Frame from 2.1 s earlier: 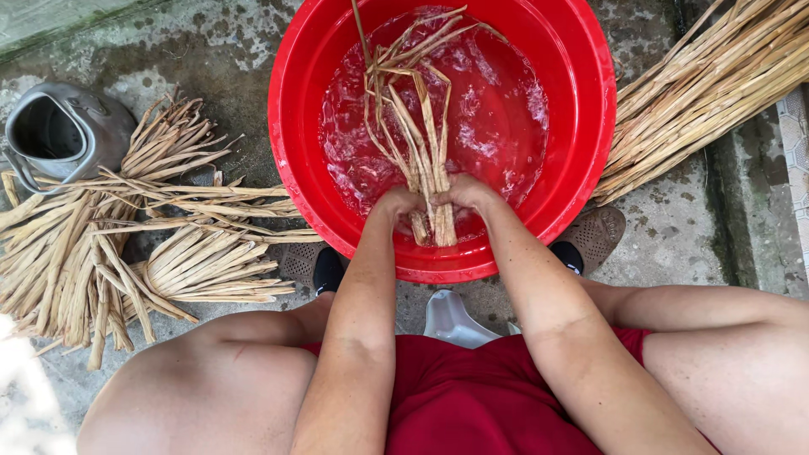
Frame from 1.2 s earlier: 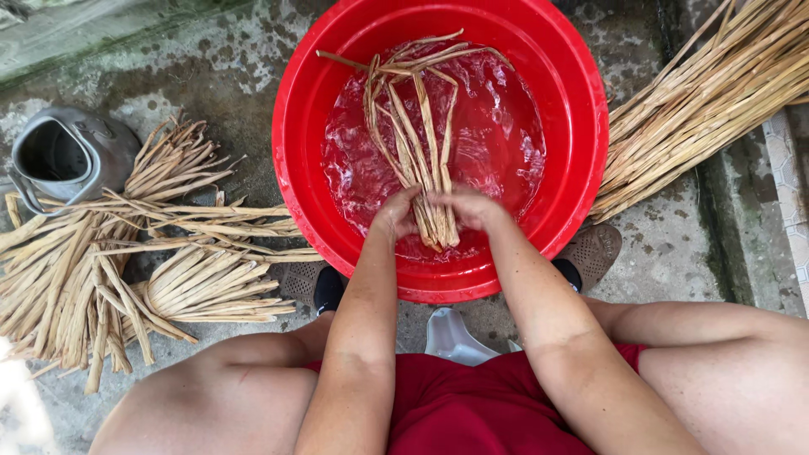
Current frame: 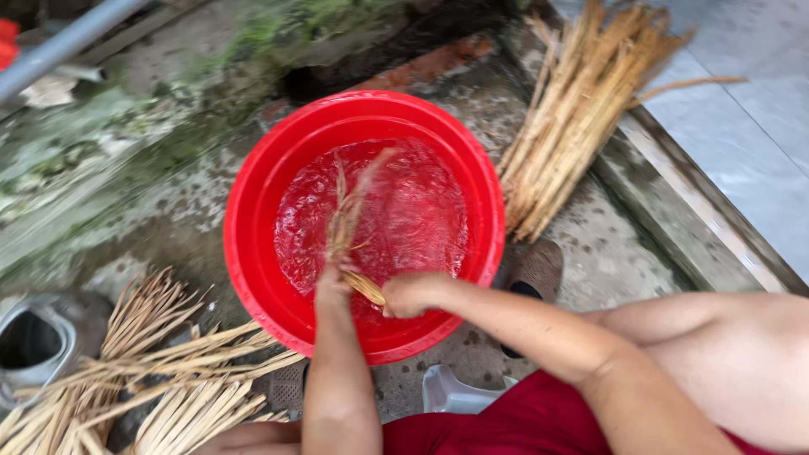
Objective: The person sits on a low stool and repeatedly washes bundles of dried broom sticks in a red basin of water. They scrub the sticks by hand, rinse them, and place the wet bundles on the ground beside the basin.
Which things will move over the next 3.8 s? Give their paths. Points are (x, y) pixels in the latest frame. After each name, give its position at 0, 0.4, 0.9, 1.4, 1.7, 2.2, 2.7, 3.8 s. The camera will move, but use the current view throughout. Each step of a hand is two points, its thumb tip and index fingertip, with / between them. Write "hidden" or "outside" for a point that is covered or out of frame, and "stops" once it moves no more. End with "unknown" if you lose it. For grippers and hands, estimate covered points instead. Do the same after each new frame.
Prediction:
bundle of dried tan sticks: (341, 227) (434, 170) (703, 76) hidden hidden hidden hidden hidden
bundle of dried tan sticks: (183, 370) (183, 370) (183, 370) (183, 370) (183, 370) (183, 370) (183, 370) (115, 273)
left hand: (335, 242)/(341, 241) (289, 221)/(303, 211) (311, 240)/(315, 238) (308, 249)/(314, 242) (272, 234)/(277, 227) (170, 304)/(151, 299) (286, 354)/(266, 324) (70, 259)/(76, 255)
right hand: (388, 317)/(401, 314) (522, 185)/(521, 194) (719, 21)/(701, 39) (525, 175)/(546, 183) (535, 151)/(551, 136) (390, 236)/(379, 218) (398, 260)/(390, 249) (392, 247)/(385, 246)

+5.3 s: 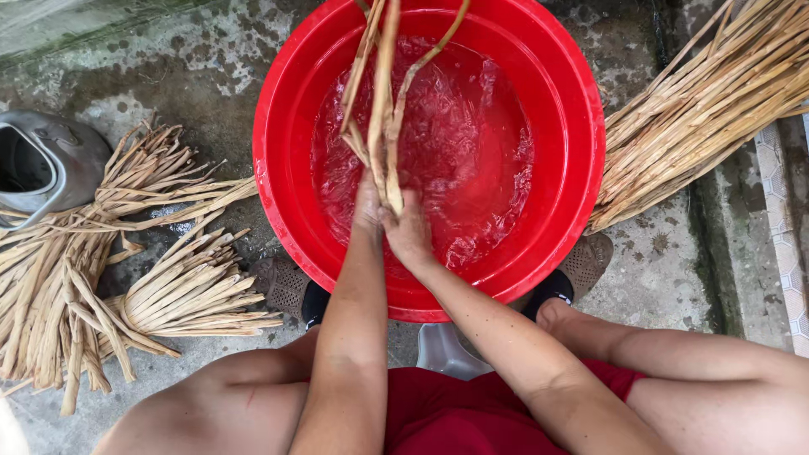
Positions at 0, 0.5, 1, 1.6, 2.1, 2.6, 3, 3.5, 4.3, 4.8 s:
bundle of dried tan sticks: (383, 107) (431, 118) (430, 125) (449, 122) (416, 112) (401, 141) (406, 137) (396, 140) (377, 190) (655, 43)
left hand: (385, 154)/(399, 152) (365, 166)/(368, 163) (375, 197)/(380, 154) (391, 218)/(386, 217) (350, 116)/(347, 88) (409, 188)/(415, 192) (410, 190)/(412, 199) (411, 181)/(411, 196) (336, 125)/(345, 123) (276, 123)/(306, 126)
right hand: (386, 197)/(399, 181) (465, 163)/(468, 159) (428, 186)/(439, 177) (475, 169)/(474, 164) (464, 166)/(460, 169) (410, 230)/(407, 224) (417, 220)/(417, 214) (407, 226)/(403, 205) (459, 259)/(465, 245) (716, 174)/(710, 148)

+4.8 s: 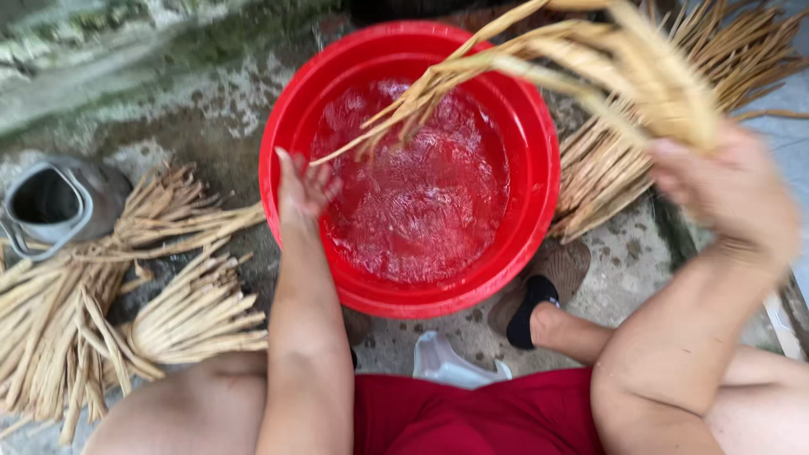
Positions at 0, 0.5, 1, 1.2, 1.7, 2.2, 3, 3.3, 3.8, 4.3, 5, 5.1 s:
bundle of dried tan sticks: (569, 57) (430, 143) (415, 155) (447, 167) (415, 129) (453, 163) (431, 182) (416, 199) (418, 162) (450, 210) (438, 206) (441, 208)
left hand: (280, 151)/(306, 157) (426, 217)/(423, 224) (416, 192)/(420, 206) (438, 222)/(421, 213) (348, 211)/(346, 193) (431, 240)/(412, 252) (428, 240)/(413, 248) (394, 234)/(387, 231) (399, 221)/(397, 216) (426, 265)/(417, 274) (418, 265)/(407, 279) (401, 262)/(394, 272)
right hand: (634, 151)/(629, 135) (416, 241)/(413, 236) (407, 180)/(411, 187) (427, 168)/(421, 174) (553, 55)/(510, 61) (442, 141)/(438, 141) (418, 155)/(416, 153) (518, 126)/(491, 133) (391, 150)/(394, 137) (475, 125)/(464, 125) (455, 145)/(447, 146) (494, 123)/(475, 123)

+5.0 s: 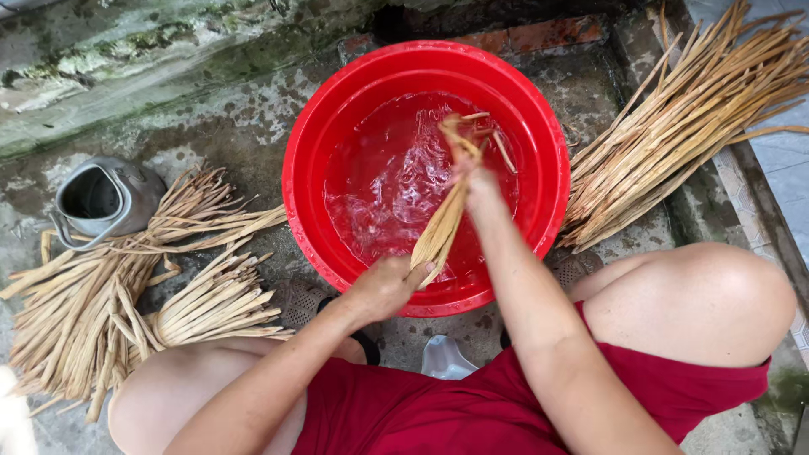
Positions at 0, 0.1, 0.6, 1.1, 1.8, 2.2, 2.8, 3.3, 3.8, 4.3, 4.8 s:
bundle of dried tan sticks: (449, 212) (451, 213) (427, 198) (353, 141) (413, 197) (422, 207) (398, 163) (409, 149) (470, 175) (463, 179) (447, 178)
left hand: (427, 266)/(417, 280) (410, 262)/(404, 273) (424, 270)/(407, 291) (323, 210)/(330, 223) (374, 247)/(369, 256) (418, 286)/(409, 300) (369, 234)/(362, 231) (411, 232)/(411, 235) (450, 241)/(445, 243) (459, 259)/(452, 262) (453, 255)/(444, 261)
right hand: (467, 155)/(460, 156) (505, 135)/(488, 134) (415, 186)/(413, 186) (494, 147)/(469, 164) (509, 134)/(481, 144) (413, 192)/(409, 193) (415, 208)/(417, 209) (430, 189)/(449, 189) (466, 163)/(459, 166) (451, 177)/(451, 178) (432, 191)/(431, 188)

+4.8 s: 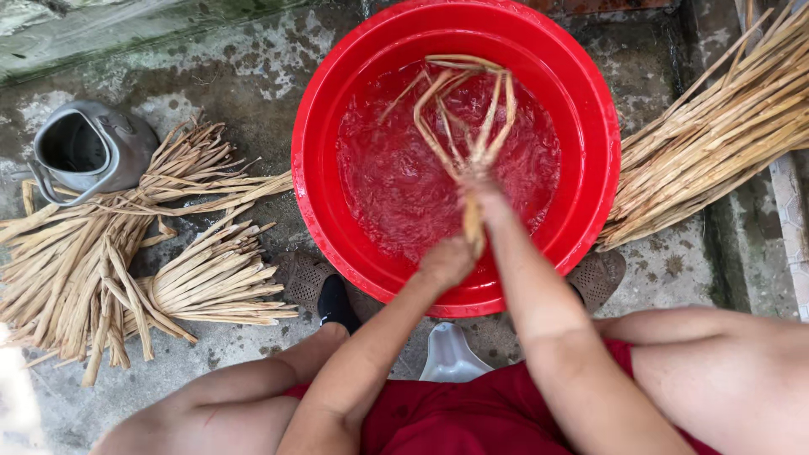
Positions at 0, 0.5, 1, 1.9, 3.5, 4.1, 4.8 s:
bundle of dried tan sticks: (471, 158) (463, 156) (418, 189) (482, 122) hidden hidden hidden
left hand: (469, 243)/(458, 248) (448, 229)/(437, 223) (427, 168)/(433, 170) (388, 167)/(401, 170) (390, 149)/(399, 147) (380, 144)/(370, 134) (273, 184)/(284, 191)
right hand: (454, 172)/(453, 168) (453, 191)/(447, 193) (440, 241)/(444, 234) (485, 182)/(491, 164) unknown

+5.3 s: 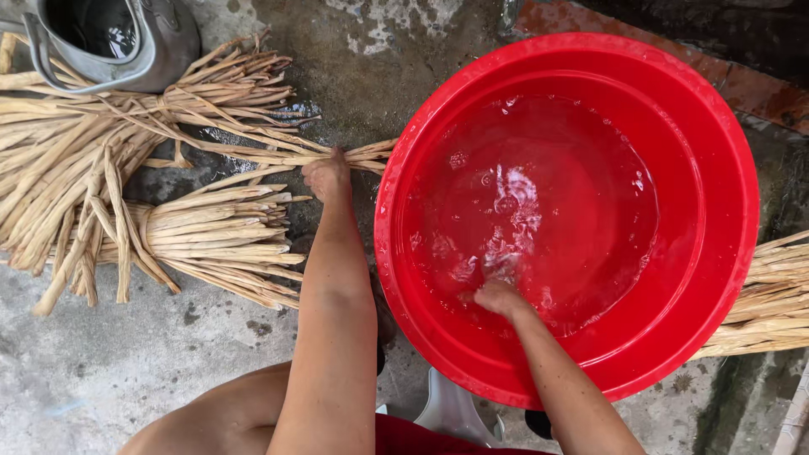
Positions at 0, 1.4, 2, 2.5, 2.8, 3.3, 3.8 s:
small bundle of dried tan sticks: (284, 152) (558, 211) (539, 204) (546, 196) (525, 195) (572, 232) (534, 244)
left hand: (339, 137)/(304, 171) (519, 260)/(500, 251) (517, 234)/(526, 232) (513, 223)/(523, 223) (503, 220)/(511, 221) (511, 285)/(503, 265) (508, 226)/(510, 218)
right hand: (457, 295)/(483, 268) (541, 241)/(533, 242) (508, 243)/(516, 220) (526, 230)/(513, 222) (492, 236)/(497, 212) (562, 234)/(576, 223) (505, 234)/(527, 219)

